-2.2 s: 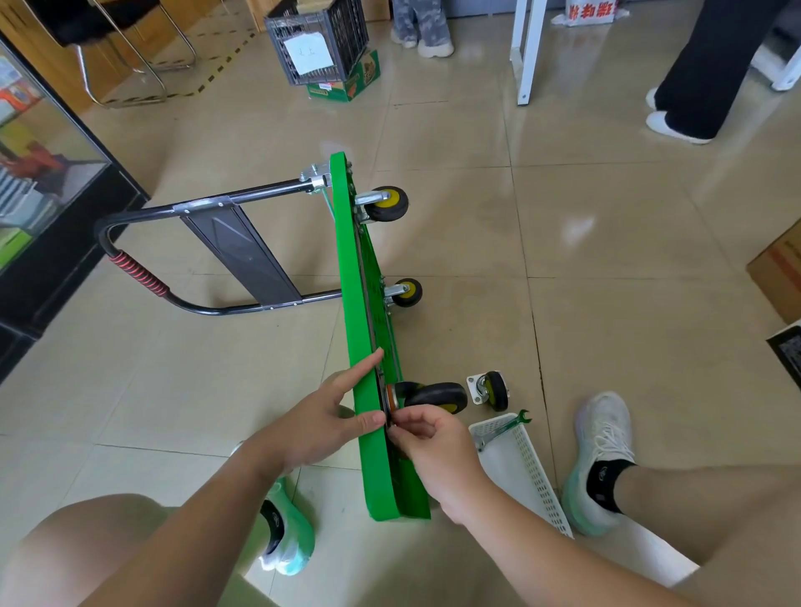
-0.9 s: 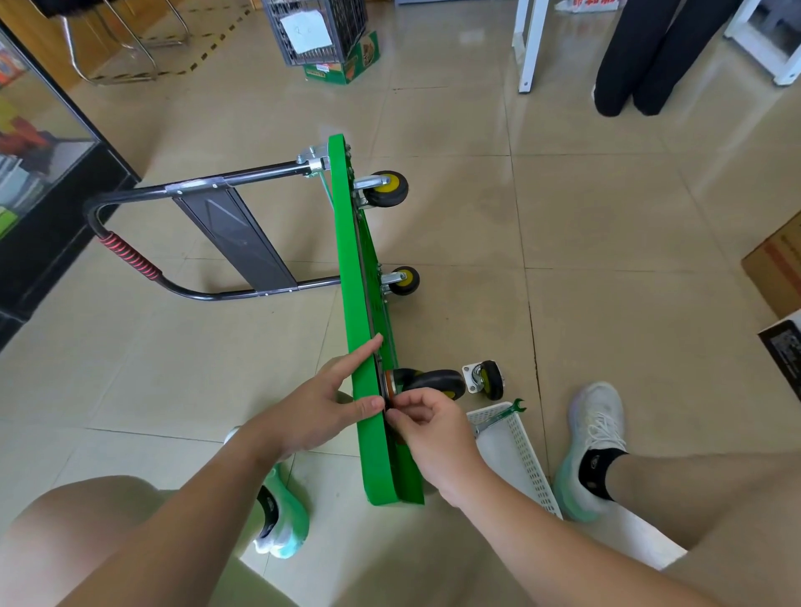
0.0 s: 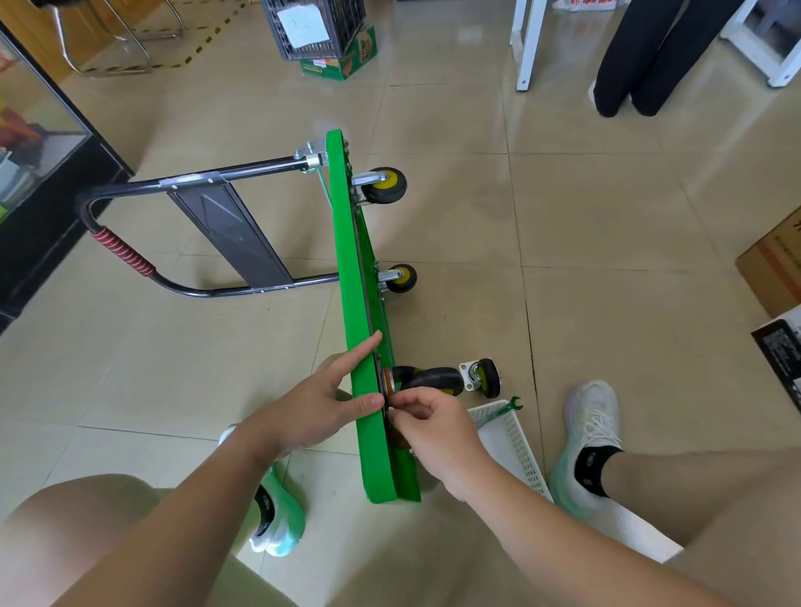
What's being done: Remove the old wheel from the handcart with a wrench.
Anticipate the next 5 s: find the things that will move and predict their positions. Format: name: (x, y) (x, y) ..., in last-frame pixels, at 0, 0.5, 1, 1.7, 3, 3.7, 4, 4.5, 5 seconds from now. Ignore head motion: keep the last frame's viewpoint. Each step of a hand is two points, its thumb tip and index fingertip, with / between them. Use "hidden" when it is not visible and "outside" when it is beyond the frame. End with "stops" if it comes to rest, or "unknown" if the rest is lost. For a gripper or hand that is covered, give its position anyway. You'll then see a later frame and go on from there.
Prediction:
worn caster wheel: (427, 380) (427, 380) (427, 380) (427, 380) (407, 377) (435, 343) (437, 328) (426, 335) (419, 340)
metal nut: (388, 403) (391, 408) (429, 409) (499, 462) hidden hidden hidden hidden hidden
left hand: (384, 399)/(385, 331) (382, 398)/(384, 331) (385, 398)/(383, 328) (384, 397)/(384, 327) (388, 397)/(380, 321) (384, 373)/(366, 293) (390, 360)/(371, 284) (397, 342)/(381, 274) (395, 343)/(375, 281)
right hand: (388, 409)/(383, 400) (390, 416)/(390, 399) (426, 419)/(428, 399) (501, 465)/(497, 455) (408, 411)/(386, 362) (436, 389)/(428, 340) (437, 370)/(439, 339) (425, 372)/(434, 368) (425, 372)/(433, 370)

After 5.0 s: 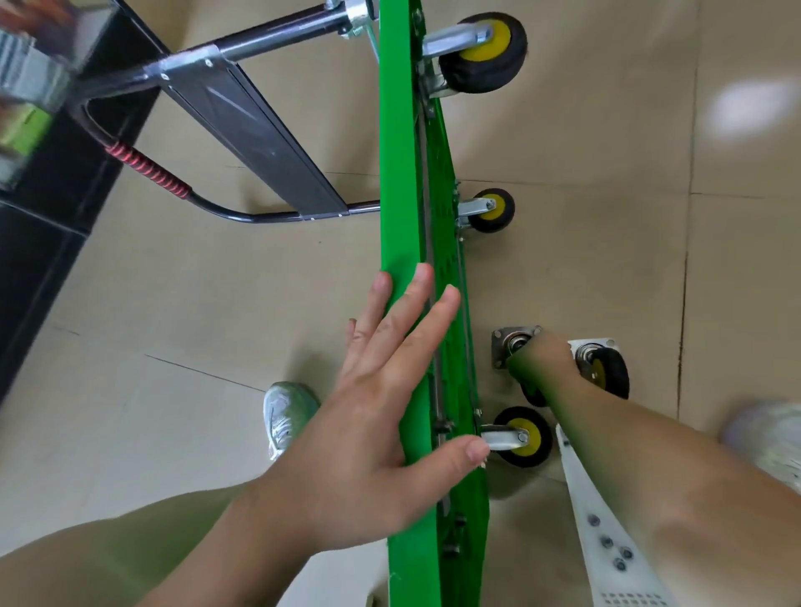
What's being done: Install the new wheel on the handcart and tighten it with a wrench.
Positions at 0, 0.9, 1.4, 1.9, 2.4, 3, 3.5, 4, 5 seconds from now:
worn caster wheel: (519, 357) (540, 371) stops
new caster wheel: (602, 368) (591, 358) (622, 345) (670, 477) (593, 516) (571, 512) (563, 508) (541, 492) (521, 481)
left hand: (482, 431)/(449, 285) (482, 440)/(453, 289) (481, 449)/(452, 290) outside/(456, 344) outside/(480, 394) outside/(480, 407) outside/(478, 398) outside/(482, 398) outside/(487, 407)
right hand: (514, 360)/(526, 356) (578, 378)/(605, 354) (613, 369)/(636, 331) (685, 543)/(670, 433) (615, 568)/(583, 476) (585, 549)/(552, 458) (574, 537)/(548, 455) (558, 530)/(523, 440) (537, 523)/(497, 433)

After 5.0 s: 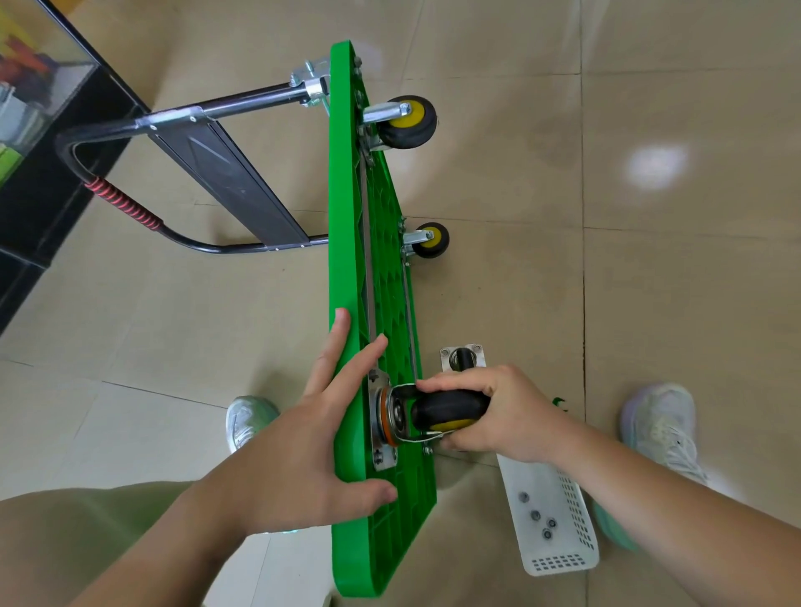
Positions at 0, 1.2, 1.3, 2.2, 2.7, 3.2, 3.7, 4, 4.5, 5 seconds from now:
left hand: (396, 503)/(390, 334) (398, 498)/(388, 331) (396, 500)/(388, 331) (399, 499)/(389, 331) (398, 495)/(390, 331) (399, 498)/(388, 328) (399, 494)/(397, 335) stops
right hand: (445, 446)/(415, 381) (450, 449)/(431, 386) (450, 449)/(431, 385) (446, 446)/(427, 384) (439, 448)/(425, 387) (439, 438)/(418, 379) (447, 434)/(411, 373) (435, 442)/(414, 374) (437, 446)/(420, 364) (533, 492)/(529, 478)

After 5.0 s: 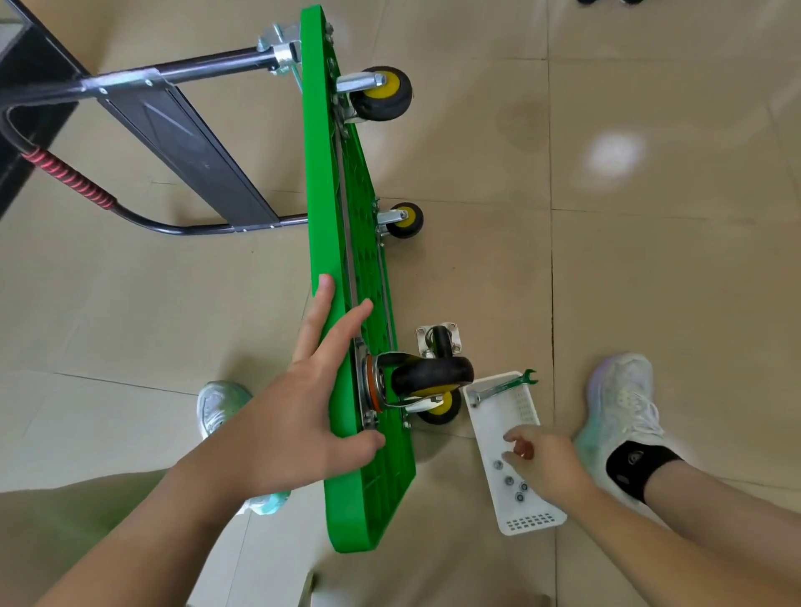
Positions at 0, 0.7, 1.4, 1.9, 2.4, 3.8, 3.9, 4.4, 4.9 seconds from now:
metal nut: hidden (498, 460) (464, 403) (405, 344) (368, 345) (364, 340) stops
left hand: (382, 448)/(378, 300) (380, 443)/(371, 306) (391, 441)/(375, 299) (395, 458)/(349, 283) (390, 461)/(347, 286) (370, 458)/(340, 290) stops
right hand: (508, 456)/(504, 444) (506, 465)/(502, 461) (454, 421)/(466, 389) (400, 357)/(390, 331) (369, 356)/(362, 343) (363, 345)/(364, 346) (360, 339)/(366, 353) (360, 344)/(361, 335) (360, 345)/(355, 325)

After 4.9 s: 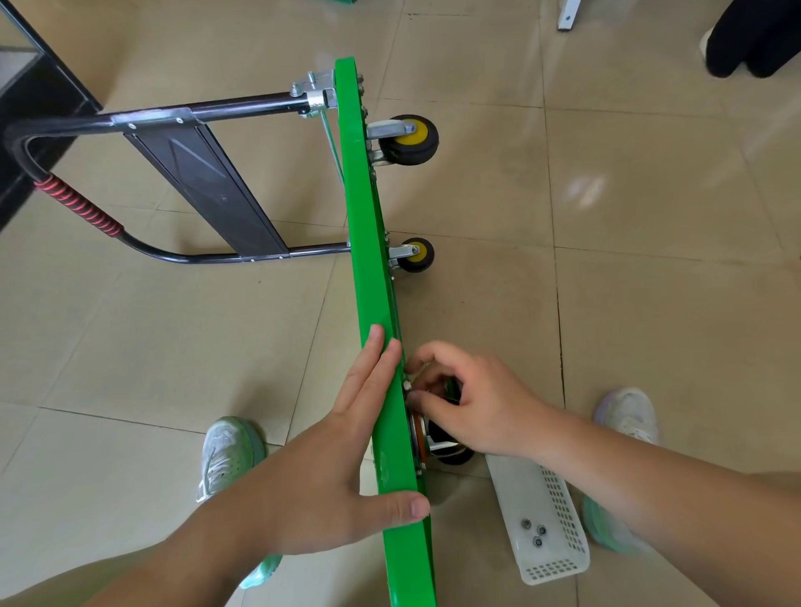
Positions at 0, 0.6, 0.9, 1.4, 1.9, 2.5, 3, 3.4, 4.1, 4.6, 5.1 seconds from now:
metal nut: hidden hidden hidden hidden hidden hidden hidden hidden (529, 523) (525, 499) (520, 468)
left hand: (437, 517)/(402, 342) (433, 519)/(403, 346) (436, 520)/(401, 343) (437, 519)/(402, 340) (433, 519)/(400, 343) (434, 517)/(397, 341) (434, 513)/(397, 343) (445, 529)/(421, 376) (463, 494)/(431, 375) (450, 487)/(427, 377) (460, 494)/(431, 374)
right hand: (407, 392)/(401, 371) (407, 394)/(402, 376) (405, 389)/(407, 396) (403, 391)/(404, 387) (399, 383)/(414, 397) (405, 391)/(402, 385) (403, 392)/(403, 385) (511, 419)/(497, 406) (529, 523)/(525, 512) (532, 520)/(526, 516) (513, 475)/(512, 464)

